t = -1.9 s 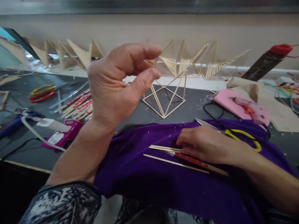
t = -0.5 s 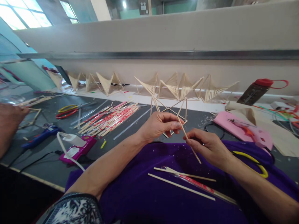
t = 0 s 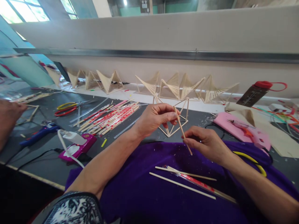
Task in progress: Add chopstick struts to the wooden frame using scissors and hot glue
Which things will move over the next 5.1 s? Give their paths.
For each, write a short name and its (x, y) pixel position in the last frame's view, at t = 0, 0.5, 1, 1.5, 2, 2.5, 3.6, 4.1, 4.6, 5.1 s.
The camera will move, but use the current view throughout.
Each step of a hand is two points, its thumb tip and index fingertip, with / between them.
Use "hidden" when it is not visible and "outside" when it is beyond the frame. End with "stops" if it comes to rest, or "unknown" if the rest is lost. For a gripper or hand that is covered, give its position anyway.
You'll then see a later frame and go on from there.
bare wooden chopstick: (183, 131) (163, 105) (171, 113) (170, 112) (169, 112) (170, 112) (167, 112) stops
left hand: (179, 115)/(180, 116) (155, 90)/(157, 87) (152, 103)/(157, 94) (158, 96)/(158, 95) (156, 96)/(158, 95) (159, 94)/(159, 96) (154, 97)/(156, 95) stops
right hand: (186, 140)/(184, 142) (170, 120)/(169, 120) (175, 120)/(173, 117) (176, 121)/(173, 119) (176, 122)/(172, 119) (176, 120)/(172, 117) (175, 119)/(170, 118) (176, 120)/(170, 118) (175, 123)/(168, 117) (175, 123)/(168, 116)

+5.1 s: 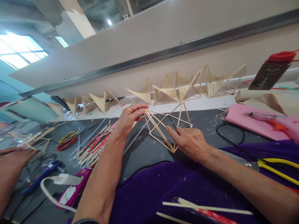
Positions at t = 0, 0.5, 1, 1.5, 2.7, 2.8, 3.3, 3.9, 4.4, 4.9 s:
right hand: (177, 136)/(168, 129) (177, 136)/(167, 128) (176, 140)/(178, 136) (182, 143)/(181, 146) (178, 149)/(179, 151) (178, 149)/(179, 151) (177, 149)/(179, 151) (179, 146)/(179, 150) stops

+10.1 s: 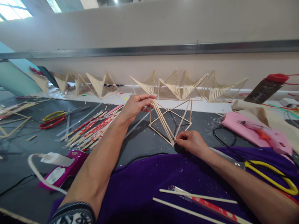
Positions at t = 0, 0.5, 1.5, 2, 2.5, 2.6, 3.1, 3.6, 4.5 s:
bare wooden chopstick: (165, 119) (170, 117) (185, 110) (187, 98) (192, 95) (193, 96) (212, 80) (149, 132) (150, 161)
open wooden stick frame: (171, 119) (173, 115) (171, 110) (169, 107) (169, 106) (169, 106) (163, 114) stops
left hand: (153, 101)/(156, 98) (152, 98)/(154, 96) (152, 105)/(155, 94) (150, 103)/(152, 92) (150, 101)/(150, 91) (150, 101)/(150, 91) (148, 103)/(151, 93) (145, 107)/(147, 96) (187, 142)/(184, 143)
right hand: (179, 141)/(177, 143) (185, 137)/(185, 139) (189, 130)/(188, 132) (192, 124)/(192, 125) (194, 122)/(194, 122) (195, 122)/(194, 122) (207, 114)/(208, 114) (195, 132)/(190, 133) (192, 142)/(188, 141)

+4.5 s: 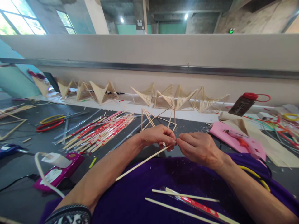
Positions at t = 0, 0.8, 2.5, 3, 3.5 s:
bare wooden chopstick: (145, 161) (166, 170) (166, 155) (167, 151) (168, 153)
large scissors with red and yellow handles: (244, 169) (233, 170) (230, 158) (200, 157) (200, 157)
left hand: (177, 145)/(175, 146) (189, 154)/(187, 153) (181, 133)/(178, 135) (179, 135)/(177, 135) (181, 140)/(180, 139)
right hand: (181, 145)/(179, 145) (241, 168)/(242, 172) (228, 177)/(219, 143) (202, 179)/(195, 150) (201, 180)/(194, 149)

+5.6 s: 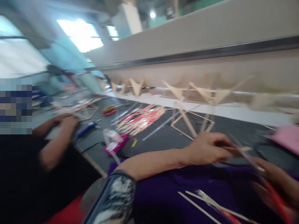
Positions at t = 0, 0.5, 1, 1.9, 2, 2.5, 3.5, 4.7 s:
bare wooden chopstick: (236, 151) (232, 150) (229, 149) (219, 148) stops
large scissors with red and yellow handles: hidden hidden (259, 177) (252, 174) (251, 174) (253, 174) (251, 175) (249, 174)

